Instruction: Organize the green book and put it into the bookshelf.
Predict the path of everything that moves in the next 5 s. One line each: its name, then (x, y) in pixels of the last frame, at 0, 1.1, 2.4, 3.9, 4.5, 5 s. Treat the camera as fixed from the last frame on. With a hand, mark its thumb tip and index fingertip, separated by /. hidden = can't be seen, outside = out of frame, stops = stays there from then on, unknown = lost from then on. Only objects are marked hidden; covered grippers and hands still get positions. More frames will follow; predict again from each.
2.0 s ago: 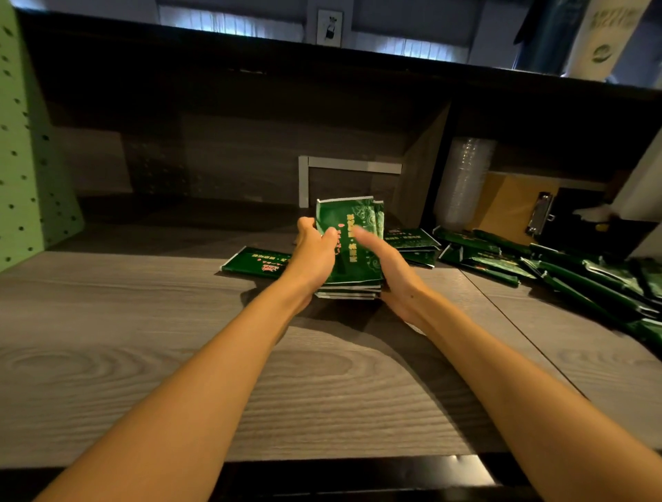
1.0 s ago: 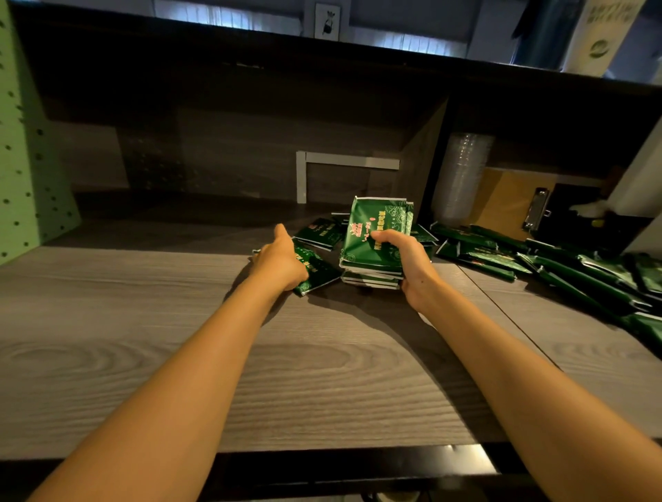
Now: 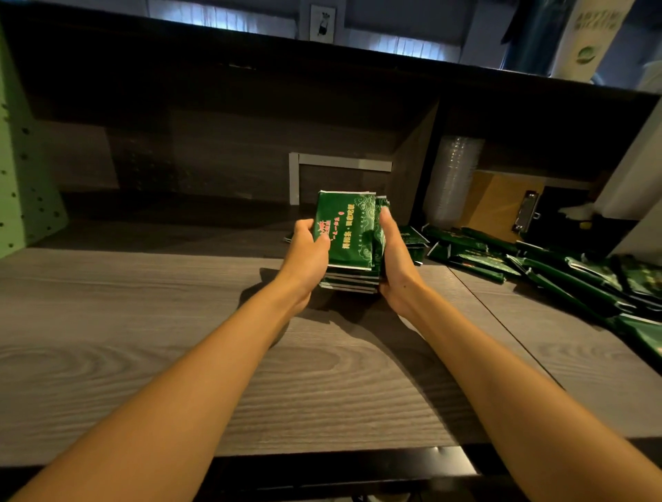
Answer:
thick stack of green packets: (351, 248) (394, 236) (367, 239) (433, 240) (423, 236) (409, 236)
green packet: hidden (312, 239) (311, 214) hidden hidden hidden
green packet: hidden hidden hidden (367, 241) (362, 264) (318, 262)
left hand: (322, 231)/(322, 219) (330, 259)/(320, 260) (293, 201)/(301, 202) (376, 253)/(374, 236) (360, 250)/(343, 251) (322, 249)/(305, 251)
right hand: (372, 213)/(346, 229) (387, 224)/(391, 235) (354, 233)/(357, 240) (430, 221)/(437, 237) (418, 218)/(422, 234) (404, 232)/(401, 237)

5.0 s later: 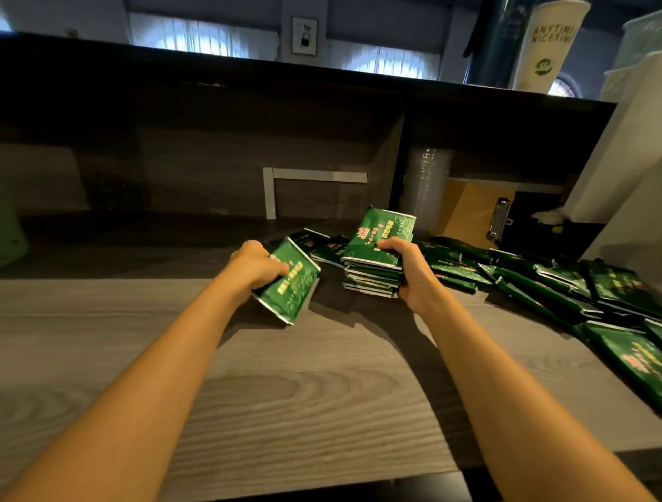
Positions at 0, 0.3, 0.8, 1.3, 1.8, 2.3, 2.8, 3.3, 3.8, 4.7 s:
thick stack of green packets: (378, 250) (358, 251) (318, 261) (309, 268) (313, 275) (314, 275) (313, 273) (307, 255) outside hidden
green packet: (288, 281) (297, 227) (318, 244) hidden hidden hidden hidden hidden hidden hidden
left hand: (291, 268)/(274, 270) (292, 216)/(299, 224) (313, 228)/(295, 229) (259, 189)/(325, 216) (270, 192)/(331, 221) (286, 193)/(327, 208) (310, 275)/(329, 254) (307, 252)/(315, 236) outside unknown
right hand: (372, 247)/(371, 251) (354, 248)/(356, 253) (339, 230)/(311, 244) (314, 291)/(315, 243) (314, 296)/(330, 232) (307, 293)/(325, 231) (317, 317)/(328, 250) (311, 296)/(324, 254) outside/(3, 2) outside

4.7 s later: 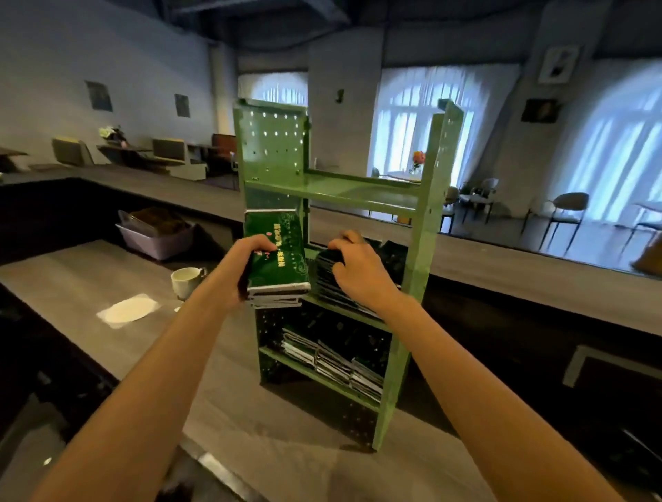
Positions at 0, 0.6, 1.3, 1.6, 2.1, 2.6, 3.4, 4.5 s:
thick stack of green packets: (276, 257) (291, 249) (299, 255) (302, 256) (305, 260) (305, 260) hidden hidden
small stack of green packets: hidden hidden hidden hidden hidden hidden outside (640, 489)
left hand: (277, 250)/(286, 249) (304, 236)/(304, 247) (303, 220)/(309, 254) (298, 217)/(311, 256) (284, 215)/(289, 222) (478, 373)/(481, 374) (634, 494)/(620, 481) (573, 492)/(567, 460)
right hand: (339, 265)/(327, 246) (336, 275)/(339, 250) (332, 270)/(340, 246) (331, 273)/(341, 242) (336, 265)/(337, 249) (527, 432)/(525, 417) outside (617, 501)/(623, 466)

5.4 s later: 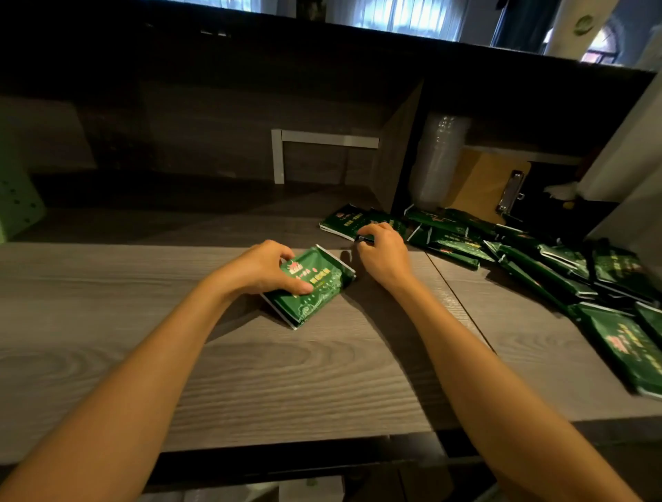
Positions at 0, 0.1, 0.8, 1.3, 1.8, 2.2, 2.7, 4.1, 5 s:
small stack of green packets: (309, 285) (293, 263) (266, 234) (268, 236) (275, 236) (269, 238) (278, 239) (289, 244) (369, 238)
green packet: (383, 230) (385, 231) (337, 258) (342, 238) (295, 242) hidden hidden hidden hidden
green packet: (345, 220) (345, 220) (345, 220) (345, 220) (345, 220) (344, 221) (337, 245) (312, 238) hidden
left hand: (314, 287)/(303, 270) (298, 263)/(289, 254) (260, 234)/(244, 222) (255, 233)/(245, 225) (285, 240)/(267, 227) (260, 235)/(256, 227) (260, 222)/(263, 225) (271, 228)/(278, 230) (366, 237)/(353, 233)
right hand: (361, 238)/(361, 227) (363, 242)/(375, 220) (339, 260)/(371, 246) (350, 233)/(360, 233) (310, 237)/(317, 234) (328, 240)/(341, 224) (362, 235)/(359, 237) (323, 244)/(322, 241) (429, 251)/(443, 235)

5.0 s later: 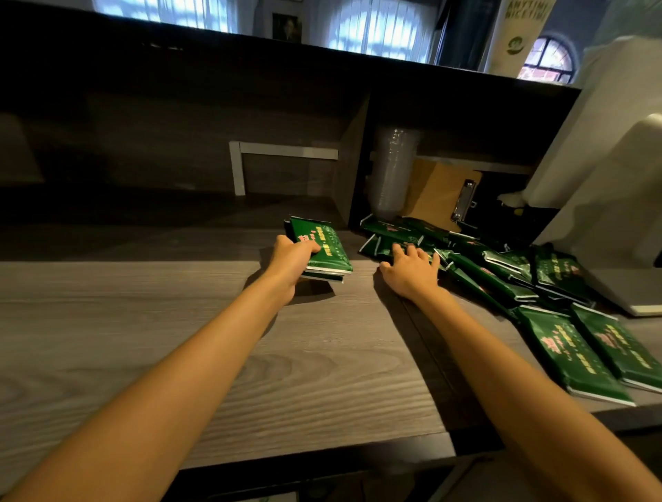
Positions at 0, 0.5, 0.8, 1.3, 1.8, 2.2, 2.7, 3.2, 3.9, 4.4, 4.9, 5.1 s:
small stack of green packets: (319, 248) (249, 257) (244, 262) (247, 261) (269, 260) (277, 261) (263, 259) (257, 259) (267, 263) (294, 258) (398, 268) (385, 266)
green packet: (391, 254) (316, 284) (317, 282) (318, 259) (270, 250) hidden hidden hidden hidden hidden hidden hidden
green packet: (392, 254) (392, 254) (392, 254) (392, 254) (392, 254) (382, 251) (321, 274) (323, 279) (284, 256) (291, 253) hidden hidden
green packet: hidden hidden hidden hidden hidden hidden (474, 289) (474, 289) (474, 289) (474, 289) (472, 281) (468, 276)
left hand: (316, 247)/(304, 243) (248, 255)/(234, 245) (242, 260)/(229, 250) (245, 258)/(230, 250) (256, 236)/(248, 242) (276, 259)/(258, 248) (268, 257)/(244, 248) (258, 257)/(234, 244) (260, 248)/(250, 244) (295, 257)/(274, 248) (403, 268)/(377, 263) (392, 264)/(362, 254)
right hand: (382, 259)/(397, 243) (320, 269)/(312, 267) (308, 270)/(366, 262) (331, 255)/(334, 244) (281, 261)/(291, 247) (369, 259)/(391, 241) (345, 271)/(331, 252) (327, 278)/(349, 258) (297, 260)/(302, 246) (328, 264)/(322, 254) (458, 296)/(480, 274) (450, 295)/(458, 274)

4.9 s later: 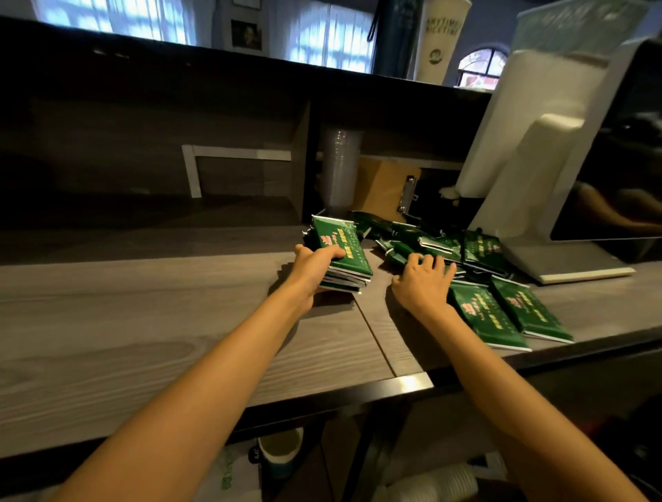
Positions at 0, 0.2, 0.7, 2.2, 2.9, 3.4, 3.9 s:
small stack of green packets: (339, 253) (328, 251) (304, 249) (279, 244) (290, 242) (276, 241) (278, 240)
green packet: (405, 261) (401, 256) (386, 255) (314, 235) (291, 231) hidden hidden
green packet: (409, 262) (409, 262) (409, 262) (409, 262) (404, 269) (331, 267) (340, 226)
left hand: (342, 252)/(322, 249) (333, 249)/(308, 242) (307, 247)/(284, 240) (288, 240)/(259, 237) (297, 245)/(272, 240) (285, 243)/(254, 238) (286, 243)/(257, 239)
right hand: (396, 276)/(415, 256) (389, 275)/(397, 257) (377, 261)/(386, 254) (327, 246)/(326, 233) (371, 261)/(395, 246) (341, 264)/(362, 258) (358, 241)/(360, 230)

